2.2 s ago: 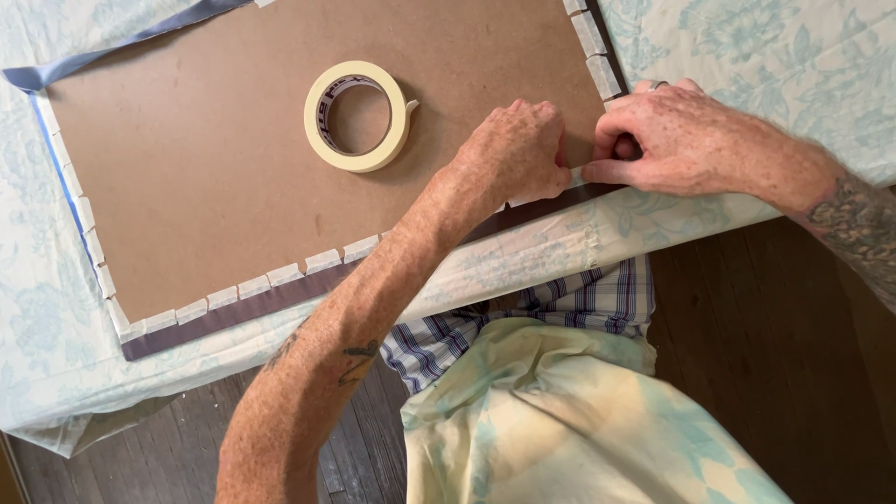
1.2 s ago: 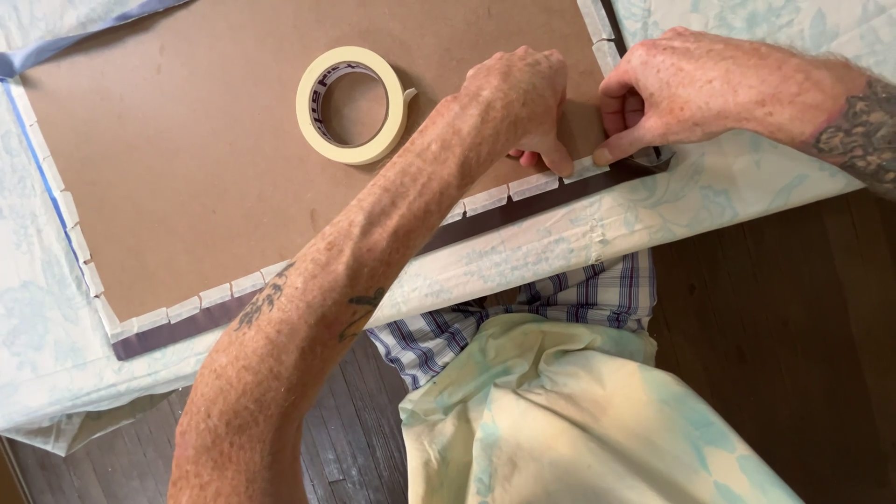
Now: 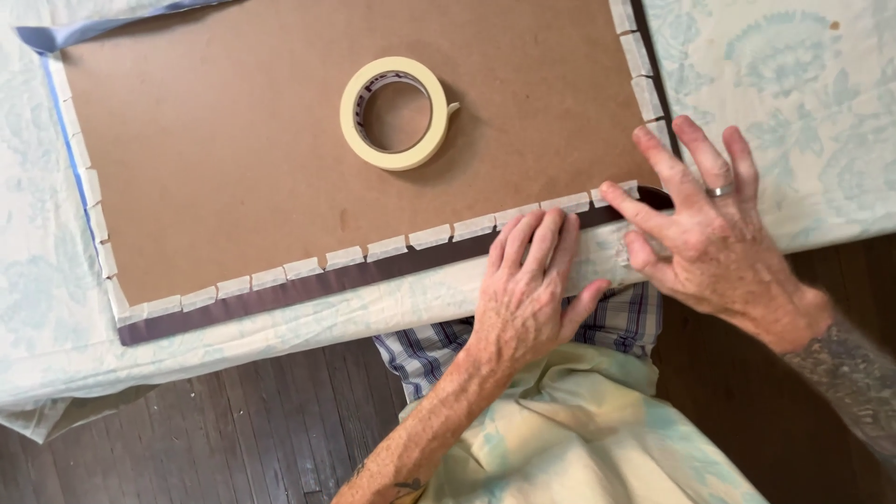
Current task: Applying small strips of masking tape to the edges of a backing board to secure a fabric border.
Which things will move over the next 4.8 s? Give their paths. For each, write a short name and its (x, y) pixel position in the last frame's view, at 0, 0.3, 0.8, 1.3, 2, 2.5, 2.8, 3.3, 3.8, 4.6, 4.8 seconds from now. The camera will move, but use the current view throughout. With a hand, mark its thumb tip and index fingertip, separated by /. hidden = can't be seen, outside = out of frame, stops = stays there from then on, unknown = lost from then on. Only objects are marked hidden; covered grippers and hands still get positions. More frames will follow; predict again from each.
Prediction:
left hand: (605, 281)/(573, 220) (611, 281)/(573, 218) (627, 271)/(584, 198) (625, 254)/(601, 202) (664, 208)/(693, 168) (691, 189)/(704, 181) (689, 180)/(693, 183) (672, 194)/(692, 181) (677, 165)/(665, 170) (687, 171)/(671, 140) (660, 139)/(672, 119)
right hand: (631, 229)/(606, 184) (625, 223)/(605, 179) (666, 221)/(658, 192) (665, 230)/(711, 232) (688, 208)/(695, 192) (704, 198)/(709, 202) (734, 192)/(727, 174) (695, 197)/(707, 190) (708, 199)/(702, 180) (689, 189)/(694, 188) (694, 188)/(681, 185)

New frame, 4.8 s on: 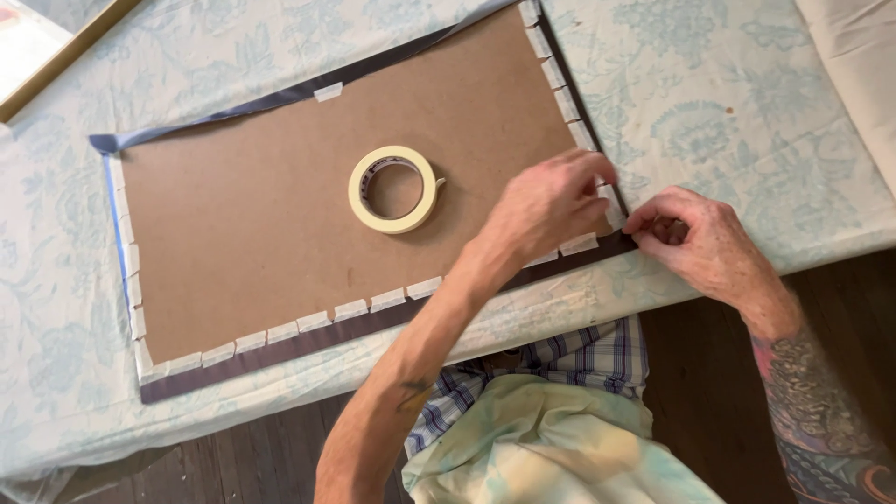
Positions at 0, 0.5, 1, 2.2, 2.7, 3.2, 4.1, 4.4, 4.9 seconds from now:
roll of cream masking tape: (392, 189) (391, 187) (397, 214) (388, 198) (382, 186) stops
small strip of masking tape: hidden hidden (449, 207) hidden (694, 301) (687, 199) (664, 184) (663, 179) (668, 186)
left hand: (603, 201)/(611, 185) (421, 216)/(418, 191) (429, 231)/(437, 184) (433, 195)/(438, 186) (478, 212)/(501, 190) (648, 223)/(658, 225) (633, 220)/(624, 226) (625, 234)/(637, 220) (631, 240)/(626, 232)
right hand: (638, 238)/(628, 236) (547, 230)/(534, 195) (460, 207)/(460, 184) (473, 340)/(469, 334) (692, 315)/(733, 259) (646, 258)/(735, 190) (642, 238)/(727, 153) (642, 236)/(731, 150) (638, 236)/(736, 156)

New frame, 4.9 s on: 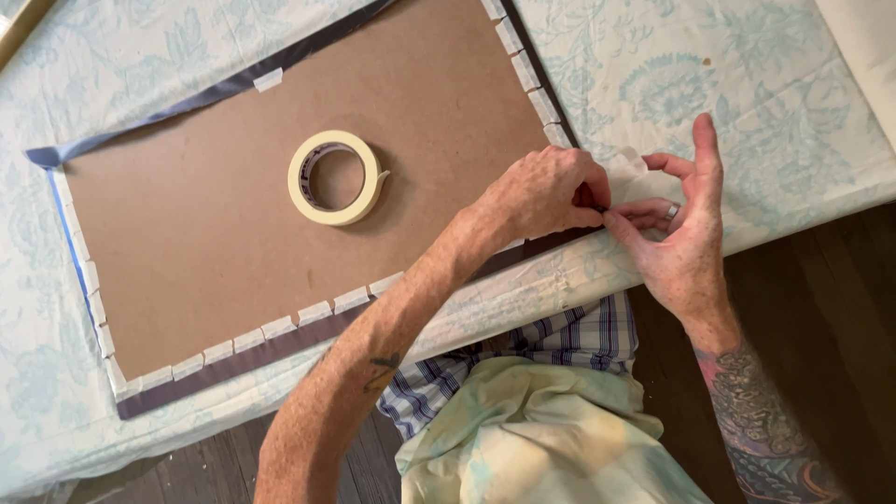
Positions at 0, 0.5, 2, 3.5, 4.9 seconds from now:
small strip of masking tape: (633, 160) (637, 158) (572, 218) (582, 213) (588, 206)
left hand: (601, 219)/(596, 211) (591, 203)/(591, 210) (580, 203)/(580, 208) (583, 204)/(570, 192) (573, 225)/(593, 217)
right hand: (605, 216)/(706, 121) (616, 213)/(714, 123) (579, 224)/(619, 209) (574, 219)/(628, 199) (587, 215)/(608, 215)

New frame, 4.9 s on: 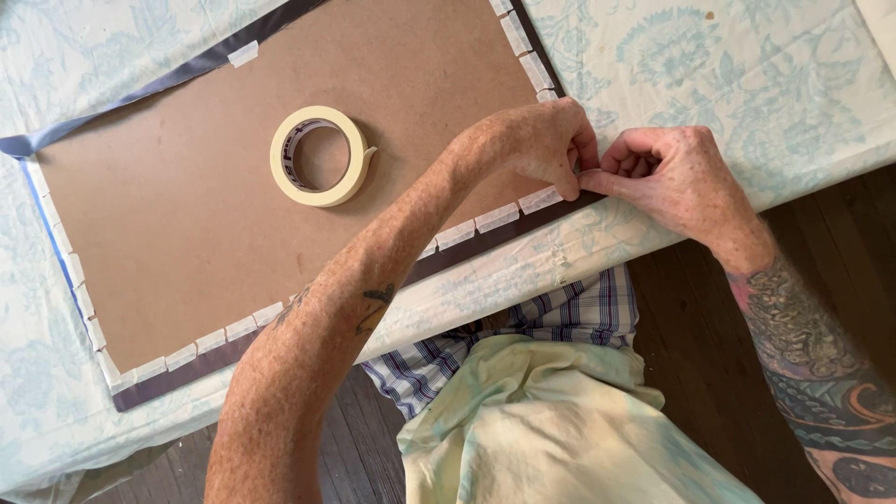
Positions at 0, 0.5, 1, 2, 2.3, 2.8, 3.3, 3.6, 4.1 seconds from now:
small strip of masking tape: (582, 175) (578, 180) (588, 175) (589, 183) (587, 184) (593, 178) stops
left hand: (567, 195)/(588, 187) (566, 185)/(571, 189) (570, 185)/(570, 185) (573, 189)/(573, 191) (564, 190)/(569, 191) (590, 179)/(583, 179) (589, 182)/(590, 179) (589, 181)/(591, 179) (594, 179)/(598, 181)
right hand: (581, 185)/(603, 183) (583, 182)/(608, 186) (600, 193)/(599, 167) (598, 199)/(607, 173) (602, 188)/(616, 173) (604, 188)/(628, 171) (591, 199)/(625, 182) (596, 195)/(626, 196) (603, 189)/(620, 190)

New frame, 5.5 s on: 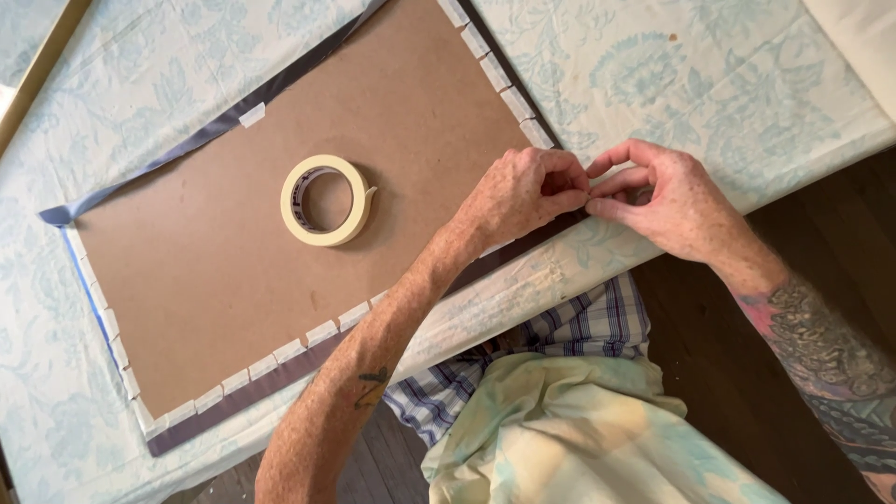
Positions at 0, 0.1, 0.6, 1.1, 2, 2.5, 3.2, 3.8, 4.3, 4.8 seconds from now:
small strip of masking tape: (587, 203) (587, 199) (570, 202) (573, 200) (576, 201) (572, 203) (571, 198) stops
left hand: (585, 196)/(582, 199) (584, 197)/(581, 197) (568, 185)/(573, 185) (557, 206)/(542, 205) (558, 206)/(548, 211) (544, 208)/(547, 218) (551, 202)/(542, 204) (548, 200)/(540, 204) (549, 199)/(540, 199) (547, 238)/(566, 202)
right hand: (590, 207)/(588, 178) (590, 213)/(587, 177) (583, 201)/(576, 173) (582, 203)/(574, 184) (572, 210)/(581, 207) (575, 209)/(575, 204) (572, 196)/(582, 198) stops

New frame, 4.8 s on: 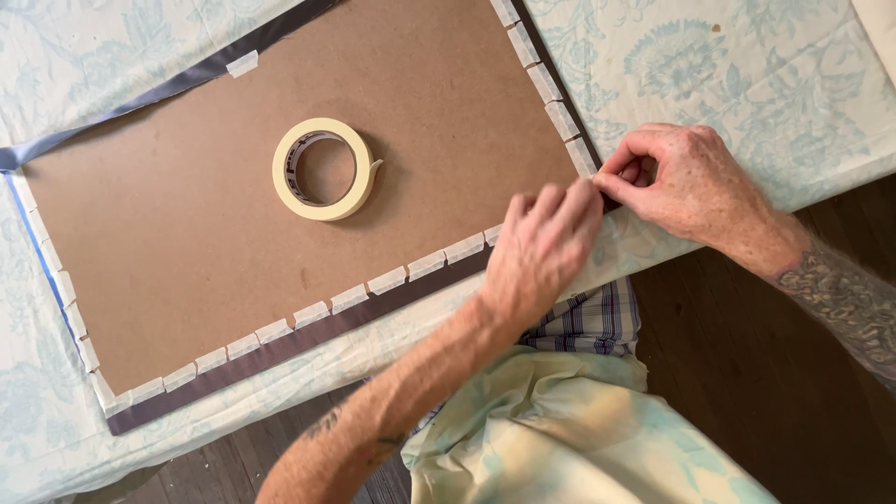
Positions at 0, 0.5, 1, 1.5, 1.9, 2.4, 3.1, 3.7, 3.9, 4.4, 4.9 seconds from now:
left hand: (565, 225)/(593, 188) (616, 263)/(589, 200) (616, 261)/(587, 200) (616, 261)/(587, 195) (617, 257)/(592, 196) (628, 258)/(594, 191) (630, 263)/(595, 190) (639, 242)/(590, 177) (623, 237)/(585, 192) (599, 233)/(583, 186) (648, 245)/(603, 181)
right hand: (595, 181)/(609, 184) (596, 175)/(609, 183) (594, 177)/(610, 185) (597, 183)/(618, 175) (604, 186)/(641, 173) (595, 186)/(637, 185) (602, 178)/(648, 176) (600, 175)/(644, 170) (608, 177)/(637, 172) (605, 183)/(636, 173) (615, 166)/(641, 168)

